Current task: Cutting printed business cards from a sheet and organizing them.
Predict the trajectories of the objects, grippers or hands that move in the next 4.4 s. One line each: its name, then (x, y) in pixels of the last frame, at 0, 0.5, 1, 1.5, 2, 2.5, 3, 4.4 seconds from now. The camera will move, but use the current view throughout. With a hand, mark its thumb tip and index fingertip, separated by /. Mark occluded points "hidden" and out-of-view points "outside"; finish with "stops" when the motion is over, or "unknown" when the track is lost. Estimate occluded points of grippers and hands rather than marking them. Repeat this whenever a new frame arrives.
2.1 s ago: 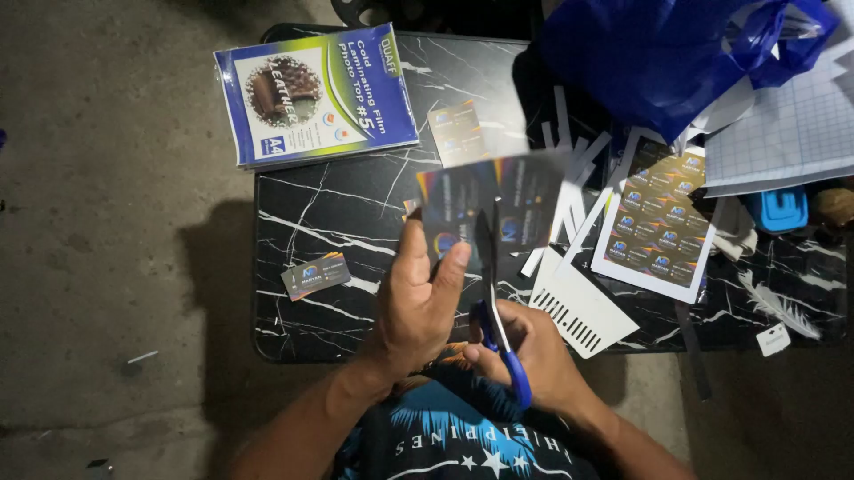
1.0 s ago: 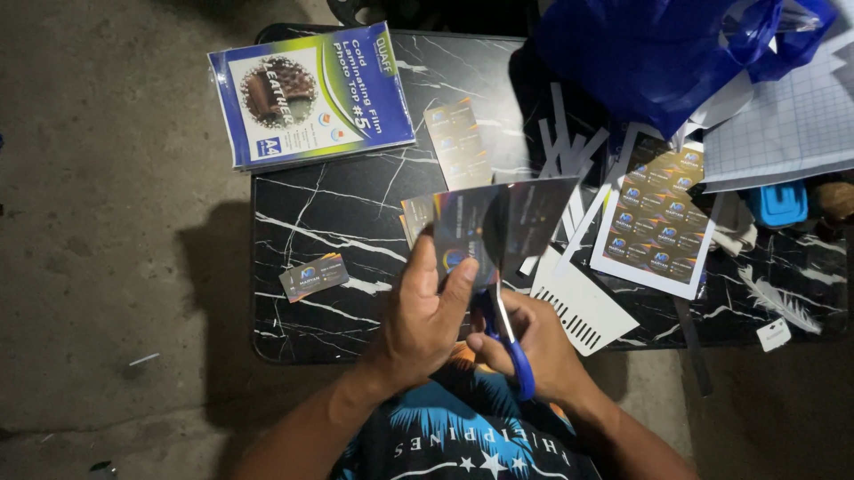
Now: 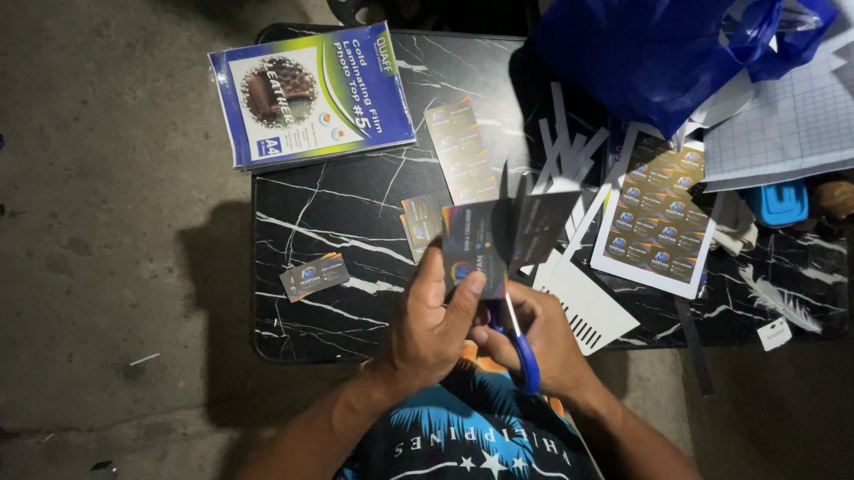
blue-handled scissors: (508, 291) (513, 284) (463, 251) (440, 251) (501, 210) (489, 192) (569, 192) (498, 338)
short printed business card piece: (478, 248) (479, 254) (430, 228) (397, 242) (420, 225) (420, 225) (420, 225) hidden
single business card: (542, 228) (545, 230) (476, 210) (416, 221) hidden hidden hidden hidden
long strip of business cards: (463, 153) (463, 153) (463, 153) (463, 153) (463, 153) (479, 160) (510, 195) (329, 280)
left hand: (478, 281)/(482, 252) (483, 288)/(488, 260) (437, 248)/(443, 233) (403, 256)/(396, 241) (419, 251)/(392, 229) (401, 290)/(394, 272) (433, 273)/(433, 252) (443, 260)/(441, 248)
right hand: (477, 334)/(474, 311) (479, 327)/(472, 303) (441, 281)/(441, 280) (421, 267)/(419, 266) (485, 239)/(502, 229) (474, 220)/(510, 199) (528, 216)/(538, 210) (471, 391)/(478, 353)

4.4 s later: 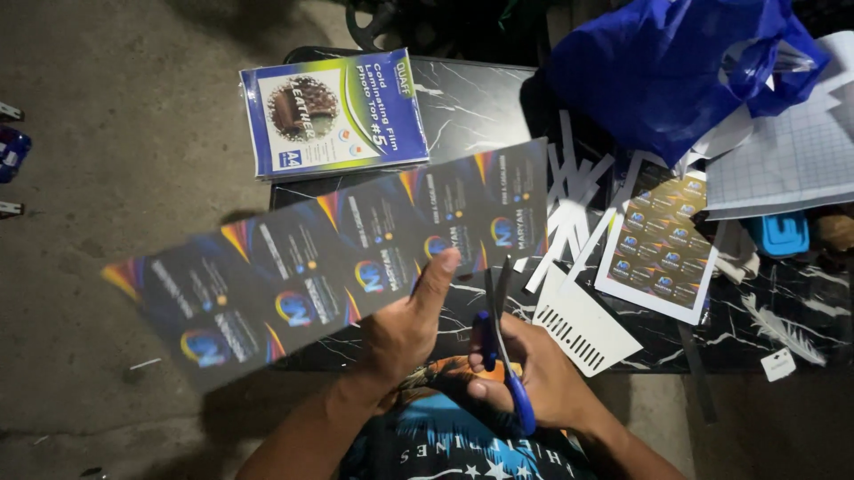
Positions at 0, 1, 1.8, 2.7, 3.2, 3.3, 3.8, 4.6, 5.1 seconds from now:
blue-handled scissors: (499, 340) (505, 330) (506, 330) (504, 323) (512, 319) (513, 316) (514, 313) (524, 304) (526, 299)
long strip of business cards: (347, 260) (348, 260) (353, 263) (362, 263) (393, 258) (403, 257) (406, 260) (436, 257) hidden
left hand: (449, 258)/(447, 248) (470, 266)/(470, 249) (470, 267)/(475, 253) (470, 264)/(472, 258) (480, 275)/(482, 270) (483, 281)/(484, 276) (485, 279)/(487, 275) (492, 297)/(498, 304) (494, 299)/(502, 297)
right hand: (472, 390)/(479, 354) (475, 380)/(482, 349) (476, 384)/(482, 350) (475, 367)/(487, 359) (479, 365)/(491, 359) (482, 363)/(493, 354) (481, 357)/(494, 351) (489, 350)/(486, 327) (489, 347)/(486, 322)

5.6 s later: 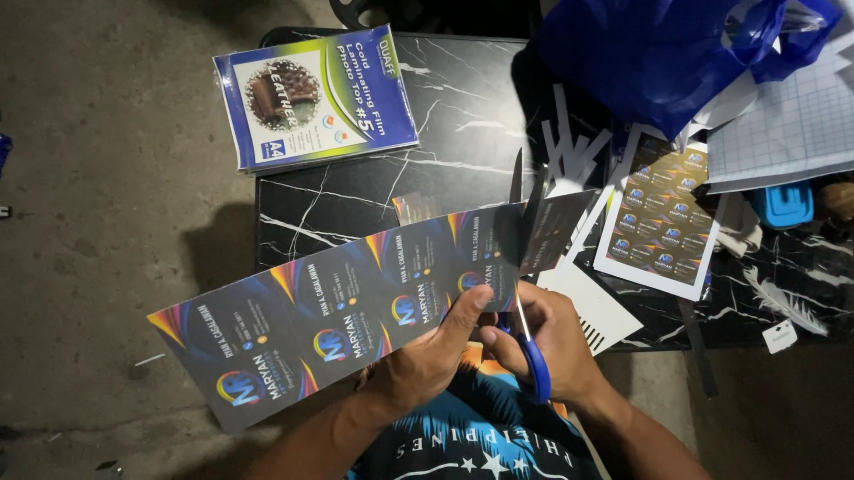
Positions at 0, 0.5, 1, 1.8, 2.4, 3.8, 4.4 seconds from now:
blue-handled scissors: (519, 287) (501, 268) (429, 247) (485, 290) (493, 301) stops
long strip of business cards: (347, 307) (348, 289) (353, 243) (363, 219) (397, 229) (396, 235) (394, 235)
single business card: (556, 232) (526, 221) (433, 224) hidden hidden hidden hidden
left hand: (484, 297)/(493, 286) (468, 278)/(468, 267) (405, 248)/(399, 238) (394, 235)/(389, 218) (441, 252)/(440, 238) stops
right hand: (483, 334)/(472, 295) (473, 313)/(462, 281) (418, 268)/(424, 279) (460, 330)/(465, 312) (466, 353)/(474, 334) (464, 357)/(471, 337) (464, 353)/(471, 341)

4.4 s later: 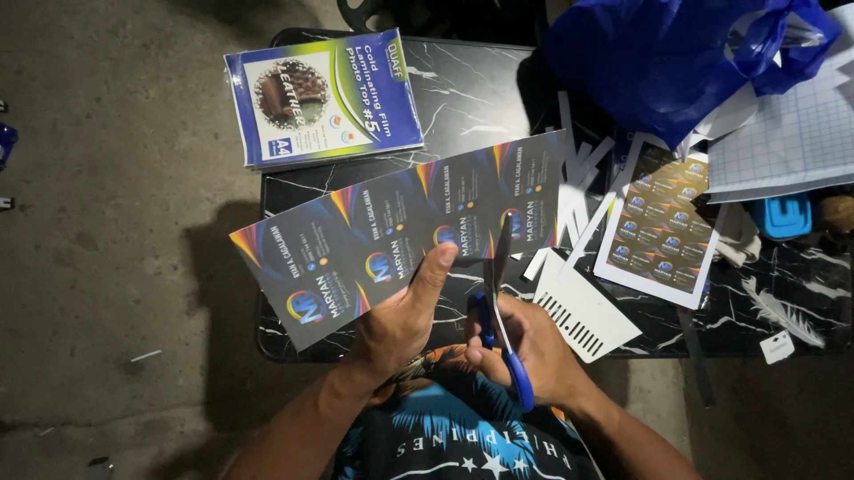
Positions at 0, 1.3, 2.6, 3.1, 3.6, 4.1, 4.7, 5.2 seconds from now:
blue-handled scissors: (496, 308) (504, 299) (512, 289) (516, 285) (510, 280) (449, 248) (487, 227) (475, 311)
long strip of business cards: (404, 233) (422, 248) (415, 262) (409, 278) (404, 275) (389, 230) (407, 247) (410, 204)
single business card: hidden hidden (550, 221) (552, 235) (541, 232) (459, 222) (431, 209) hidden
left hand: (449, 254)/(446, 238) (463, 270)/(460, 260) (468, 280)/(470, 266) (474, 291)/(482, 277) (467, 288)/(471, 272) (421, 244)/(411, 230) (406, 263)/(407, 255) (411, 231)/(413, 216)
right hand: (468, 353)/(475, 341) (476, 344)/(489, 339) (479, 336)/(485, 325) (483, 334)/(473, 304) (476, 323)/(468, 303) (433, 265)/(435, 274) (461, 257)/(463, 251) (460, 352)/(462, 334)

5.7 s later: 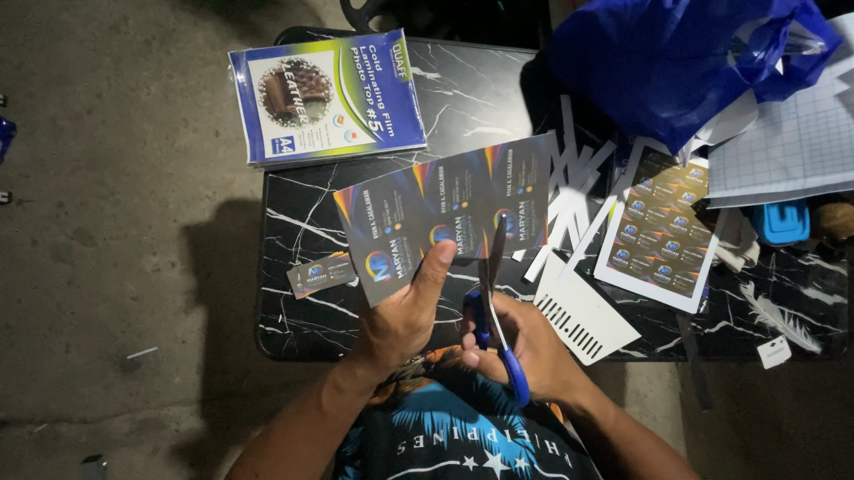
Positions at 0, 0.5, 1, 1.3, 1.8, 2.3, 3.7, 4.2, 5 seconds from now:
blue-handled scissors: (488, 307) (489, 306) (490, 302) (490, 299) (497, 295) (499, 292) (512, 285) (516, 280) (497, 268)
long strip of business cards: (447, 213) (448, 214) (448, 213) (447, 215) (462, 230) (461, 234) (446, 257) (452, 263) (436, 255)
single business card: hidden hidden hidden hidden hidden hidden (546, 225) (548, 233) (519, 228)
left hand: (446, 254)/(450, 242) (450, 250)/(451, 237) (449, 249)/(452, 239) (449, 251)/(451, 239) (460, 263)/(465, 255) (462, 267)/(469, 259) (473, 281)/(482, 269) (477, 286)/(487, 276) (459, 274)/(467, 264)
right hand: (464, 357)/(471, 333) (466, 351)/(474, 337) (467, 347)/(480, 342) (466, 347)/(480, 343) (470, 345)/(481, 336) (471, 343)/(482, 335) (479, 330)/(469, 298) (483, 325)/(474, 301) (468, 306)/(463, 295)

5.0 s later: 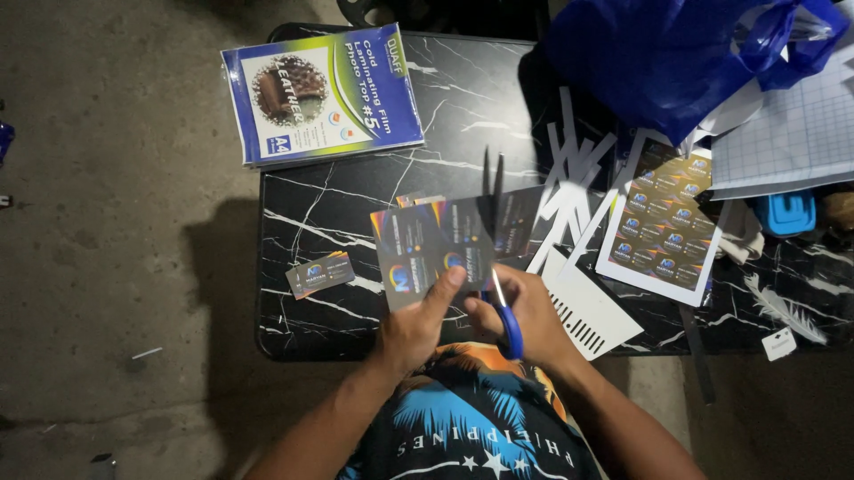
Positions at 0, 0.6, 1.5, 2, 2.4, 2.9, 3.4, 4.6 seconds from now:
blue-handled scissors: (495, 264) (436, 254) (470, 306) (481, 299) (485, 298) (485, 298) (486, 299) (478, 314)
long strip of business cards: (432, 252) (387, 240) (431, 193) (472, 200) (476, 197) (478, 197) (480, 198) (465, 212)
single business card: (516, 223) (437, 225) hidden hidden hidden hidden hidden hidden
left hand: (456, 271)/(465, 261) (402, 252)/(399, 241) (414, 230)/(413, 212) (449, 239)/(443, 202) (452, 240)/(448, 200) (453, 241)/(448, 208) (452, 240)/(450, 208) (443, 220)/(419, 158)
right hand: (466, 304)/(461, 291) (422, 274)/(425, 281) (451, 351)/(457, 331) (460, 349)/(467, 330) (462, 346)/(470, 331) (460, 347)/(472, 334) (463, 350)/(469, 332) (460, 350)/(473, 350)

